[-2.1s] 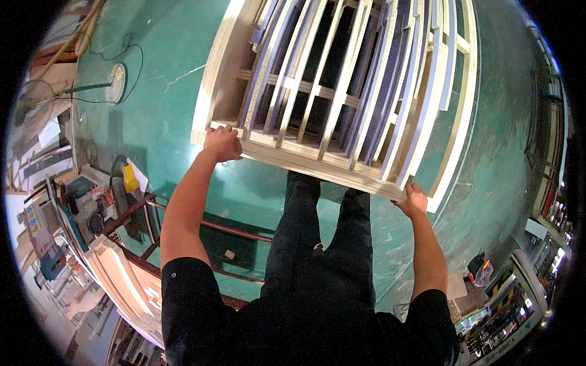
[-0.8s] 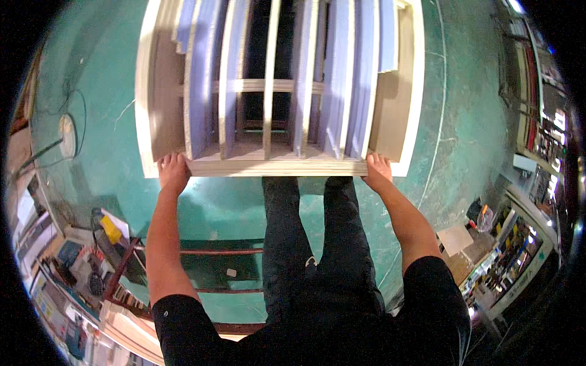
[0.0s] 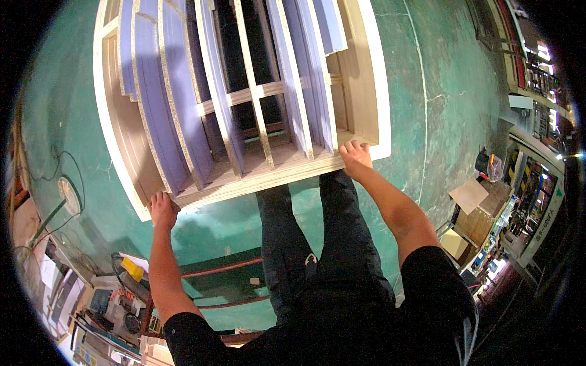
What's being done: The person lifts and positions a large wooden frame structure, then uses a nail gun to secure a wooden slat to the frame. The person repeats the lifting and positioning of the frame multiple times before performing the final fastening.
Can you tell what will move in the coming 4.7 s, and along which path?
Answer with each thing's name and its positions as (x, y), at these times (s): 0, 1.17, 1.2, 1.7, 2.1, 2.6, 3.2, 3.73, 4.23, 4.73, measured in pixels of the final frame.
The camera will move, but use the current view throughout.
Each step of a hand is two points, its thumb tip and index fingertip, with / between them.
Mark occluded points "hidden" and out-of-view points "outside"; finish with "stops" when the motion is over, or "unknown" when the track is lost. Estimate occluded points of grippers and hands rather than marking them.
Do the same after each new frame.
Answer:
slatted wooden frame: (243, 87) (292, 58) (292, 58) (292, 58) (292, 58) (233, 43) (233, 41) (263, 18) (424, 56) hidden
left hand: (172, 208)/(167, 196) (287, 208)/(280, 203) (306, 213)/(300, 207) (367, 244)/(361, 239) (288, 225)/(278, 220) (142, 189)/(121, 193) (145, 192)/(131, 193) (158, 159)/(136, 160) (394, 195)/(389, 194) (444, 181)/(444, 179)
right hand: (347, 159)/(344, 151) (321, 216)/(321, 205) (325, 221)/(325, 211) (377, 236)/(376, 236) (363, 213)/(364, 208) (367, 129)/(385, 122) (368, 132)/(382, 126) (362, 142)/(381, 129) (400, 235)/(396, 236) (389, 279)/(386, 278)

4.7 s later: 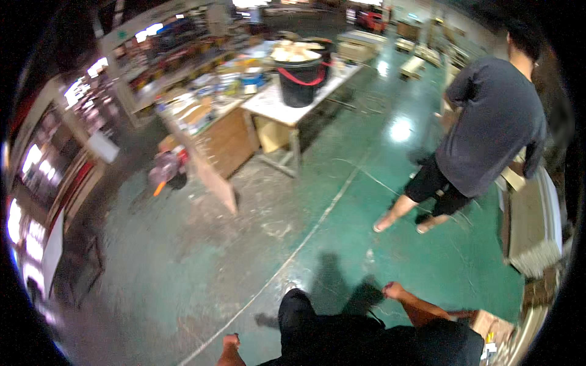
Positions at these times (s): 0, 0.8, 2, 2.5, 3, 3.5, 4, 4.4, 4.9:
slatted wooden frame: hidden (473, 133) (473, 133) (473, 133) (463, 80) (467, 92) stops
left hand: (238, 341)/(237, 339) (311, 172)/(309, 173) (378, 93)/(376, 93) (415, 66)/(414, 67) (422, 84)/(422, 83) (471, 100)/(472, 103) (479, 103)/(484, 105) stops
right hand: (379, 293)/(379, 294) (374, 170)/(375, 172) (424, 81)/(425, 83) (443, 76)/(446, 78) stops

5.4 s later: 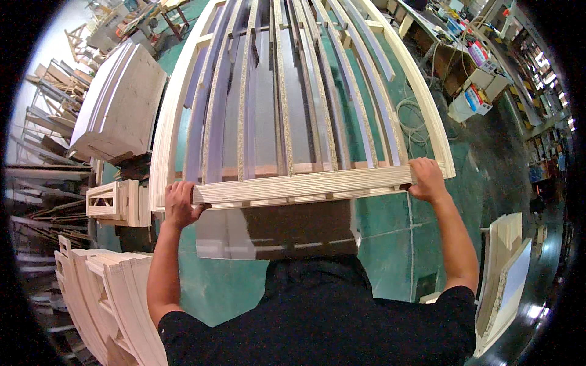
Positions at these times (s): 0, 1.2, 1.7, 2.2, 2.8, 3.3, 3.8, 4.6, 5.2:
slatted wooden frame: (288, 78) (353, 30) (361, 19) outside outside outside outside outside outside
left hand: (208, 205)/(194, 186) (328, 110)/(314, 92) (346, 57)/(338, 44) (333, 20)/(325, 11) outside outside outside outside outside
right hand: (411, 186)/(412, 164) (461, 116)/(463, 102) (454, 79)/(453, 69) (425, 41)/(425, 32) (390, 4)/outside outside outside outside outside

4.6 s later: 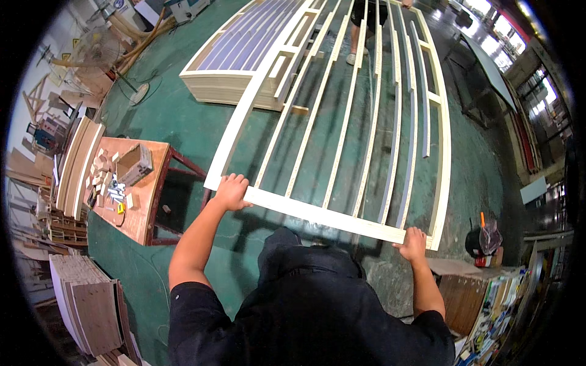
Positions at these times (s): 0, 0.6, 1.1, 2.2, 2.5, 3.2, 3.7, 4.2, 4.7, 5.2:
slatted wooden frame: (350, 91) (314, 35) (288, 26) (245, 43) (243, 45) (243, 51) stops
left hand: (249, 206)/(244, 188) (240, 105)/(238, 94) (227, 81)/(227, 73) (192, 76)/(193, 70) (191, 77)/(192, 71) (189, 79)/(193, 75) (190, 79)/(193, 75) (190, 69)/(183, 65) (189, 69)/(183, 66) (186, 63)/(187, 71)
right hand: (395, 246)/(407, 234) (363, 144)/(374, 134) (334, 105)/(342, 95) (266, 79)/(275, 71) (263, 80)/(272, 73) (269, 81)/(273, 74) (269, 81)/(273, 74) (302, 80)/(314, 74) (301, 80)/(313, 74) (313, 71)/(317, 82)

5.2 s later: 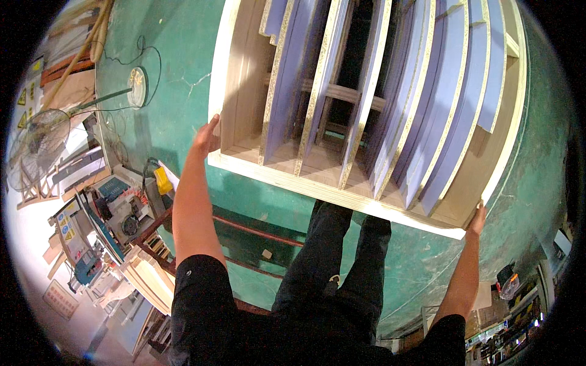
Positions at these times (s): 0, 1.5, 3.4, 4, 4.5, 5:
slatted wooden frame: (366, 91) (404, 82) hidden hidden hidden hidden
left hand: (214, 115)/(221, 120) (238, 114)/(221, 107) (397, 336)/(398, 334) (366, 362)/(367, 361) (352, 358)/(354, 356) outside
right hand: (481, 201)/(474, 199) (469, 196)/(477, 197) (362, 336)/(360, 333) outside outside outside

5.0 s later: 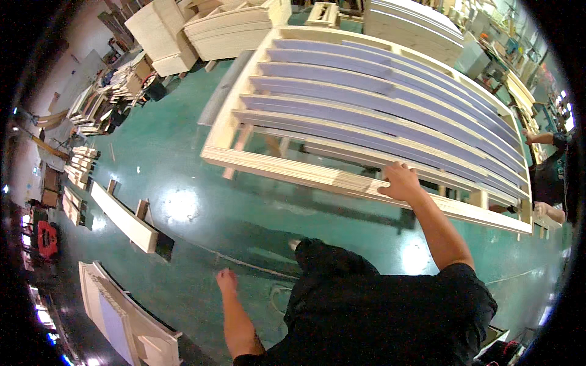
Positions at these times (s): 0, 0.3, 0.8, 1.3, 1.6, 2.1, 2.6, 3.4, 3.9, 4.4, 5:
slatted wooden frame: (389, 105) (389, 105) (298, 88) (310, 79) (314, 73) (331, 71) (330, 66) (310, 109) (343, 181) (410, 237) (476, 260)
left hand: (226, 268)/(229, 270) (199, 234)/(200, 235) (161, 194)/(162, 197) (222, 79)/(229, 70) (254, 50)/(269, 41) (268, 53)/(276, 50) (267, 49)/(275, 47) (250, 63)/(259, 60) (254, 98)/(262, 97) (279, 131)/(291, 129) (362, 159)/(374, 160)
right hand: (380, 191)/(386, 173) (244, 169)/(251, 156) (218, 157)/(233, 155) (219, 155)/(232, 154) (216, 157)/(231, 154) (216, 157)/(224, 157) (216, 158)/(223, 159) (204, 219)/(212, 223) (210, 282)/(221, 289) (244, 321)/(256, 328) (329, 351)/(342, 354)

